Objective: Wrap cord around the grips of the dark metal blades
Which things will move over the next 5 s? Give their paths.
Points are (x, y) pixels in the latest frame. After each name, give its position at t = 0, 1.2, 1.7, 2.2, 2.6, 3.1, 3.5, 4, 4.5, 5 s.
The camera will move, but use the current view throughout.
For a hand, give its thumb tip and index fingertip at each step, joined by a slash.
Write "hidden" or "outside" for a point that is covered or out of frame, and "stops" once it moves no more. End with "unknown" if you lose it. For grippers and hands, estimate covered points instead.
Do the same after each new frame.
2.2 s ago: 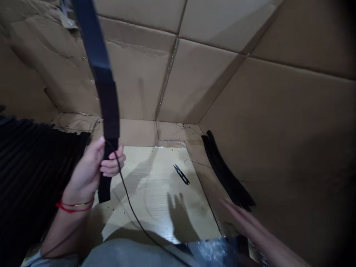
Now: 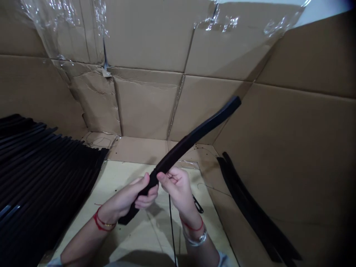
curved dark metal blade with wrapped grip: (175, 154) (184, 150) (173, 147) (179, 144) (181, 146) (168, 149) (178, 151) (170, 144) (175, 141) (181, 143)
thin dark cord: (171, 221) (172, 226) (176, 226) (172, 225) (174, 224) (174, 232) (176, 228) (172, 230) (173, 228) (171, 224)
left hand: (151, 173)/(152, 194) (154, 178)/(155, 189) (155, 178)/(160, 197) (155, 179)/(161, 197) (152, 176)/(156, 198) (147, 180)/(151, 206) (153, 186)/(158, 196) (154, 182)/(158, 193) (151, 177)/(154, 188) (156, 180)/(160, 198)
right hand: (155, 171)/(154, 178) (162, 167)/(158, 171) (162, 171)/(152, 173) (166, 171)/(155, 172) (158, 175)/(155, 175) (156, 187)/(149, 179) (159, 172)/(158, 181) (156, 176)/(155, 180) (156, 172)/(154, 180) (167, 167)/(167, 181)

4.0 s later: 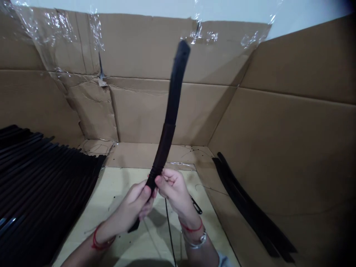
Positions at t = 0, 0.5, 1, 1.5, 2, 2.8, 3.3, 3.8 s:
curved dark metal blade with wrapped grip: (165, 145) (169, 142) (175, 144) (169, 152) (172, 149) (173, 144) (183, 149) (169, 147)
left hand: (151, 182)/(156, 194) (148, 178)/(152, 189) (153, 181)/(158, 197) (146, 178)/(147, 202) (149, 174)/(154, 191) (151, 178)/(149, 190) (153, 181)/(150, 190) (154, 185)/(153, 199)
right hand: (153, 175)/(152, 181) (152, 173)/(151, 181) (163, 167)/(164, 181) (149, 179)/(150, 194) (154, 170)/(156, 183) (158, 170)/(152, 174) (160, 168)/(156, 164) (160, 170)/(156, 178)

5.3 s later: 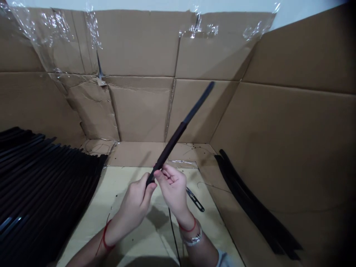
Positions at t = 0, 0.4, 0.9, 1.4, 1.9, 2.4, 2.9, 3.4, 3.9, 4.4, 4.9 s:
curved dark metal blade with wrapped grip: (172, 143) (178, 149) (185, 148) (149, 152) (161, 145) (166, 147) (169, 144) (171, 145) (170, 147) (164, 148) (176, 146)
thin dark cord: (172, 226) (173, 226) (182, 226) (170, 225) (170, 224) (169, 227) (174, 233) (171, 224) (167, 229) (166, 227) (170, 228)
left hand: (150, 182)/(152, 192) (148, 177)/(151, 196) (153, 183)/(159, 204) (142, 173)/(146, 196) (146, 173)/(154, 186) (151, 183)/(154, 196) (150, 181)/(154, 191) (152, 181)/(154, 194) (144, 172)/(151, 195) (147, 174)/(152, 191) (149, 177)/(154, 188)
right hand: (154, 173)/(151, 171) (152, 177)/(149, 173) (165, 171)/(164, 171) (144, 181)/(145, 184) (155, 167)/(154, 177) (156, 171)/(153, 180) (151, 174)/(150, 173) (155, 170)/(152, 171) (147, 176)/(146, 173) (149, 177)/(148, 175) (152, 173)/(150, 176)

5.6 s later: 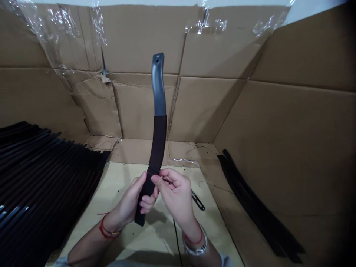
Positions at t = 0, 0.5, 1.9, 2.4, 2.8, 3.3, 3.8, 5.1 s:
curved dark metal blade with wrapped grip: (159, 141) (163, 145) (177, 141) (175, 145) (168, 140) (179, 151) (161, 151) (155, 149)
thin dark cord: (176, 232) (177, 223) (174, 222) (174, 228) (176, 227) (173, 229) (173, 231) (177, 248)
left hand: (148, 171)/(153, 194) (151, 174)/(158, 201) (152, 174)/(155, 190) (152, 182)/(160, 204) (149, 177)/(154, 196) (148, 177)/(155, 200) (142, 179)/(140, 206) (143, 179)/(148, 208)
right hand: (151, 173)/(157, 180) (157, 172)/(161, 181) (160, 167)/(157, 175) (158, 174)/(154, 177) (157, 174)/(152, 175) (153, 183)/(148, 179) (150, 191)/(148, 191) (153, 180)/(155, 192)

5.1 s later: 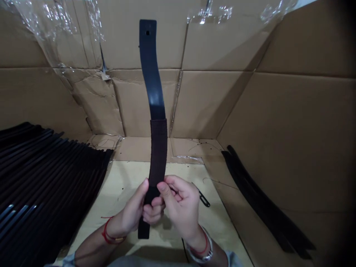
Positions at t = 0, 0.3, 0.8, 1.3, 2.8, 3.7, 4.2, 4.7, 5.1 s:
curved dark metal blade with wrapped grip: (159, 147) (166, 143) (161, 146) (161, 143) (160, 141) (153, 144) (67, 122) (90, 119) (138, 132)
thin dark cord: (184, 247) (180, 234) (172, 226) (182, 229) (178, 220) (183, 224) (148, 184) (154, 191) (159, 199)
left hand: (147, 177)/(152, 206) (148, 175)/(157, 193) (146, 171)/(155, 193) (147, 165)/(150, 185) (143, 165)/(164, 166) (148, 168)/(161, 163) (81, 146)/(92, 140) (100, 146)/(110, 141) (138, 155)/(146, 153)
right hand: (157, 178)/(159, 190) (158, 173)/(158, 184) (154, 175)/(148, 166) (152, 170)/(152, 174) (154, 171)/(150, 170) (155, 172)/(155, 173) (199, 210)/(200, 217) unknown

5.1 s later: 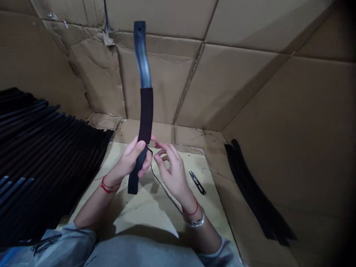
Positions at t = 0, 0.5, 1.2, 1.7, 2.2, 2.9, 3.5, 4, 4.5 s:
curved dark metal blade with wrapped grip: (146, 113) (163, 125) (160, 146) (164, 149) (166, 150) (167, 152) (171, 152) (175, 154) (161, 149)
thin dark cord: (164, 188) (179, 196) (171, 209) (171, 213) (174, 214) (175, 216) (174, 215) (175, 219) (172, 208)
small black thread snips: (197, 183) (197, 183) (193, 175) (176, 184) (176, 180) (175, 180) (174, 178) (174, 183) (198, 176)
left hand: (144, 140)/(153, 138) (163, 147)/(165, 145) (163, 159)/(165, 159) (166, 163)/(168, 164) (168, 164)/(170, 165) (169, 166)/(173, 166) (171, 169)/(174, 169) (173, 173)/(176, 174) (163, 162)/(165, 162)
right hand: (155, 158)/(152, 149) (168, 156)/(168, 156) (184, 170)/(187, 168) (180, 180)/(177, 180) (170, 177)/(168, 183) (170, 175)/(169, 185) (174, 175)/(170, 189) (176, 179)/(172, 192) (193, 178)/(194, 176)

